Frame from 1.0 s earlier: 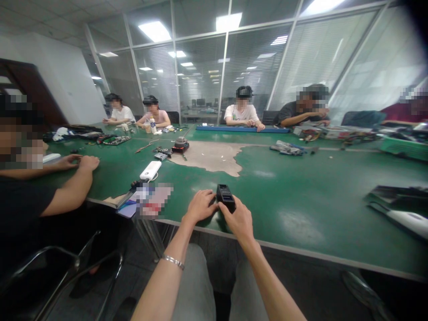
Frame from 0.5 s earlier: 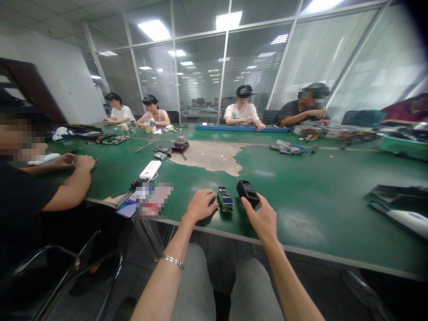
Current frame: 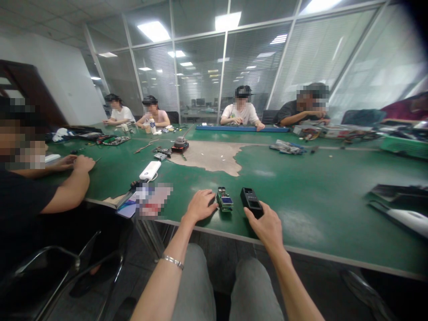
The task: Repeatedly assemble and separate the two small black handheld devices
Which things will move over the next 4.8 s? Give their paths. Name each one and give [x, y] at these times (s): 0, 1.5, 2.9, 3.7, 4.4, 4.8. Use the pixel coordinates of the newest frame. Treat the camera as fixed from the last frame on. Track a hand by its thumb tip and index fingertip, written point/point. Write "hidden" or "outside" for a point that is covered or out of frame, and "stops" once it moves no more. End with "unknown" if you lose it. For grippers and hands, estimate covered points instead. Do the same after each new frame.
black plastic device casing: [251, 202] [228, 191] [223, 198] [223, 196] [241, 197] [241, 200]
left hand: [219, 204]/[217, 195] [219, 205]/[218, 195] [211, 200]/[217, 193] [211, 200]/[216, 192] [212, 201]/[216, 192] [213, 202]/[217, 192]
right hand: [247, 208]/[258, 202] [225, 195]/[231, 188] [218, 206]/[230, 194] [220, 202]/[225, 195] [239, 203]/[245, 196] [238, 206]/[251, 197]

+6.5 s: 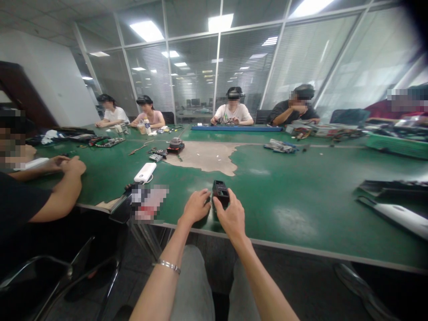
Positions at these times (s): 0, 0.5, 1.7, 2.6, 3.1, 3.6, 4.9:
black plastic device casing: [221, 193] [219, 200] [219, 198] [236, 199] [236, 200] [236, 200] [219, 197]
right hand: [217, 199]/[229, 189] [216, 207]/[227, 196] [215, 204]/[221, 199] [232, 204]/[238, 196] [231, 209]/[248, 193] [233, 209]/[242, 197] [216, 202]/[225, 192]

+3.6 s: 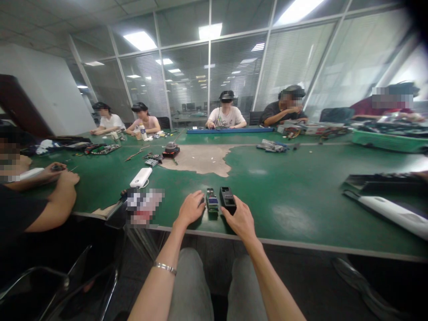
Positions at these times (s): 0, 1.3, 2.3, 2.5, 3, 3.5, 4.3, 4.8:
black plastic device casing: [227, 200] [210, 197] [211, 199] [211, 199] [211, 199] [219, 189] [228, 198] [230, 198]
right hand: [225, 208]/[233, 196] [207, 203]/[216, 192] [206, 207]/[215, 195] [207, 207]/[217, 194] [207, 206]/[213, 196] [217, 195]/[222, 187] [225, 206]/[238, 193] [227, 203]/[234, 194]

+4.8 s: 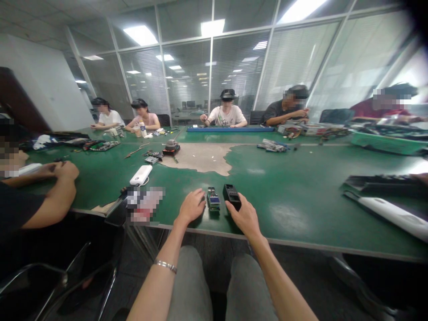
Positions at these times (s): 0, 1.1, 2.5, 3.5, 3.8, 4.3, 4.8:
black plastic device casing: [232, 197] [212, 195] [209, 189] [230, 195] [230, 195] [228, 195] [210, 186]
left hand: [206, 201]/[207, 193] [205, 201]/[206, 192] [197, 197]/[201, 187] [202, 198]/[205, 193] [205, 200]/[207, 197] [204, 199]/[206, 196] [199, 197]/[202, 190]
right hand: [229, 202]/[236, 193] [209, 200]/[218, 193] [205, 194]/[212, 193] [226, 200]/[234, 196] [224, 201]/[243, 191] [225, 198]/[232, 194] [206, 190]/[215, 188]

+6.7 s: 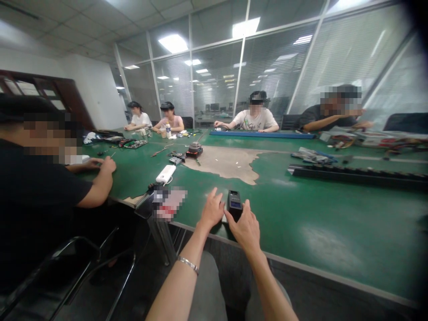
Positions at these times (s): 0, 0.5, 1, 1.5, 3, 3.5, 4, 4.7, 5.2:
black plastic device casing: [235, 204] [235, 204] [235, 204] [235, 197] [256, 208] [255, 207] [236, 196] stops
right hand: [228, 212]/[249, 200] [230, 212]/[246, 201] [228, 211]/[246, 201] [230, 200]/[241, 195] [249, 213]/[273, 204] [253, 212]/[266, 205] [234, 199]/[245, 195] [228, 206]/[246, 198] [229, 204]/[237, 201]

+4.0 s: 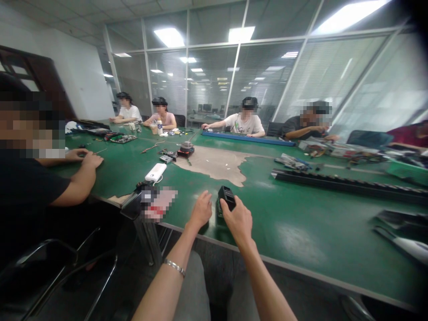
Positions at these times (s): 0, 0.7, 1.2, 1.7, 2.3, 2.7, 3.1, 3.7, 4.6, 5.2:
black plastic device casing: [227, 198] [224, 203] [225, 200] [247, 203] [248, 211] [248, 211] [250, 210] [229, 194] [225, 204] [235, 195]
right hand: [224, 201]/[235, 197] [218, 207]/[236, 200] [220, 206]/[227, 203] [243, 207]/[252, 203] [243, 217]/[260, 211] [244, 218]/[263, 211] [247, 218]/[256, 212] [227, 198]/[235, 195] [220, 210]/[237, 202] [232, 200]/[240, 195]

